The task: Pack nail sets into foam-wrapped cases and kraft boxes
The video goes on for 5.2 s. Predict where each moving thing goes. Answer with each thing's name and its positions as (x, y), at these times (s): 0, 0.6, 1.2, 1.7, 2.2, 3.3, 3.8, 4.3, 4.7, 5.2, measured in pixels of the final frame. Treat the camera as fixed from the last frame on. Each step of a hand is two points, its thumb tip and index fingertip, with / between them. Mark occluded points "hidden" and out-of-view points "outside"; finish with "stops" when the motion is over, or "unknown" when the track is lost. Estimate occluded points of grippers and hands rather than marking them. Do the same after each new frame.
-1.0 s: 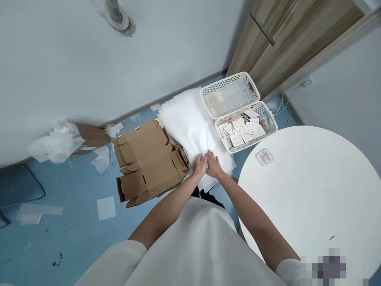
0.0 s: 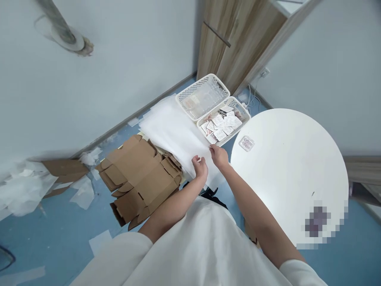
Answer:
clear plastic nail set case: (246, 144) (246, 144) (246, 144) (246, 144) (246, 144) (268, 197) (264, 199) stops
white foam wrapping sheet: (179, 137) (266, 181) (275, 184) (271, 178) (277, 176) (272, 180) (272, 180) (269, 179) stops
right hand: (212, 150)/(209, 149) (295, 197)/(289, 193) (285, 207)/(289, 202) (272, 201)/(272, 192) (262, 173)/(263, 166) (266, 213)/(268, 202) (262, 217)/(264, 206) (260, 212)/(255, 211) (270, 217)/(267, 213) (272, 208)/(269, 203)

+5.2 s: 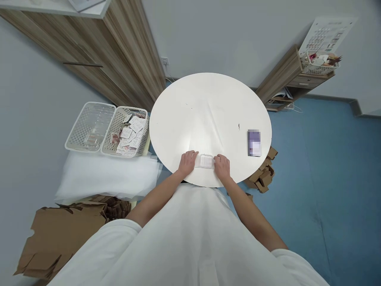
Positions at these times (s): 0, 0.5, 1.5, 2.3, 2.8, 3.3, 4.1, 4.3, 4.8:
white foam wrapping sheet: (205, 145) (205, 145) (203, 150) (202, 155) (201, 158) (199, 157) (202, 159) (201, 159) (202, 156)
left hand: (194, 161)/(198, 155) (201, 171)/(205, 162) (191, 155)/(188, 158) (198, 173)/(201, 166) (194, 161)/(194, 160) (186, 158)/(184, 156) (196, 170)/(199, 164) (195, 161)/(194, 159) (188, 153)/(186, 148)
right hand: (217, 163)/(214, 161) (209, 171)/(208, 164) (216, 157)/(215, 157) (204, 174)/(204, 167) (209, 161)/(208, 160) (213, 156)/(215, 153) (205, 171)/(205, 166) (208, 159)/(207, 160) (218, 156)/(221, 152)

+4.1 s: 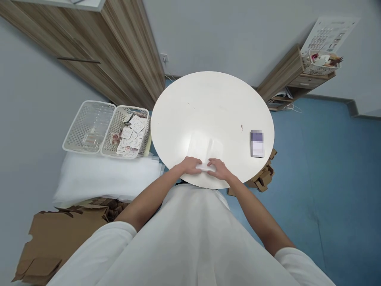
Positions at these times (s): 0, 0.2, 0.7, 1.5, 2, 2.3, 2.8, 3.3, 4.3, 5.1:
left hand: (200, 171)/(202, 165) (198, 163)/(197, 160) (190, 154)/(188, 149) (203, 173)/(208, 160) (206, 177)/(212, 164) (208, 176)/(211, 160) (204, 176)/(209, 164) (192, 163)/(182, 158) (203, 168)/(205, 163) (206, 172)/(206, 162)
right hand: (209, 172)/(208, 167) (211, 161)/(210, 161) (221, 157)/(224, 153) (212, 159)/(216, 155) (218, 160)/(219, 161) (215, 162)/(212, 160) (213, 167)/(211, 155) (206, 168)/(205, 154) (208, 161)/(207, 153) (209, 171)/(205, 164)

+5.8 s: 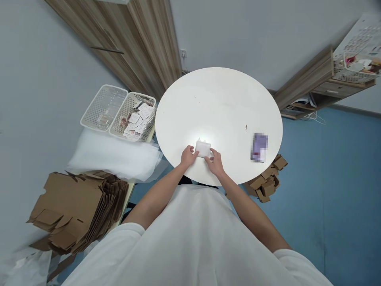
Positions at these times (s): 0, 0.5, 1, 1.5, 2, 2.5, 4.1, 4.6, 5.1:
white foam wrapping sheet: (203, 149) (189, 141) (164, 118) stops
kraft cardboard mailer box: (68, 207) (68, 207) (68, 207) (68, 207) (68, 207) (68, 207) (68, 206) (60, 207) (111, 152)
left hand: (198, 152)/(194, 149) (187, 150)/(184, 142) (163, 131)/(160, 121) (161, 130)/(159, 121) (163, 137)/(157, 128) (157, 161)/(157, 155) (89, 219)/(96, 215) (73, 227)/(81, 221) (101, 186)/(79, 182)
right hand: (206, 158)/(210, 149) (190, 152)/(195, 142) (164, 130)/(170, 121) (165, 130)/(169, 119) (168, 135)/(173, 124) (161, 149)/(160, 146) (74, 196)/(79, 186) unknown

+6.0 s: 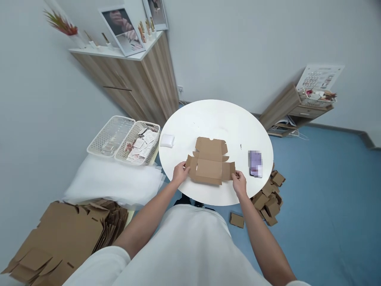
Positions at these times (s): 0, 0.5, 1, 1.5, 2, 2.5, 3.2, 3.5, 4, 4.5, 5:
left hand: (189, 168)/(190, 164) (193, 164)/(189, 155) (202, 179)/(206, 164) (203, 175)/(205, 155) (204, 177)/(205, 155) (189, 170)/(186, 161) (197, 167)/(194, 165) (196, 167)/(193, 167) (191, 169)/(191, 167) (198, 179)/(194, 156) (199, 178)/(197, 156)
right hand: (233, 174)/(233, 172) (231, 174)/(235, 170) (230, 149)/(230, 149) (225, 156)/(223, 158) (215, 178)/(217, 159) (214, 178)/(214, 159) (211, 178)/(213, 160) (210, 181)/(212, 161) (210, 184)/(212, 162) (212, 182)/(212, 161) (220, 173)/(229, 162)

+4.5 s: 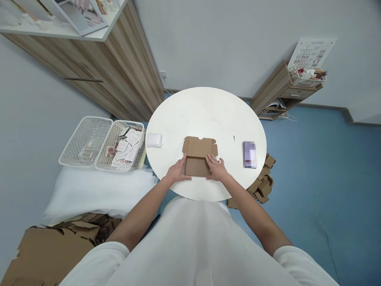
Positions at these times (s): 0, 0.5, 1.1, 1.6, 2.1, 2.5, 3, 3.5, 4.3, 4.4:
kraft cardboard mailer box: (199, 156) (200, 157) (200, 156) (202, 156) (204, 155) (206, 152) (209, 149) stops
left hand: (192, 179)/(186, 155) (193, 177)/(189, 154) (196, 178)/(190, 155) (198, 178)/(191, 155) (198, 176)/(187, 157) (197, 175)/(192, 159) (200, 174)/(191, 159) (196, 170)/(187, 157) (155, 146)/(149, 141) (154, 146)/(152, 142)
right hand: (207, 179)/(205, 158) (214, 170)/(223, 157) (213, 165)/(214, 162) (215, 167)/(217, 165) (213, 168)/(217, 166) (214, 168)/(218, 163) (216, 168)/(220, 159) (218, 168)/(229, 159) (157, 144)/(163, 140) (157, 144)/(162, 140)

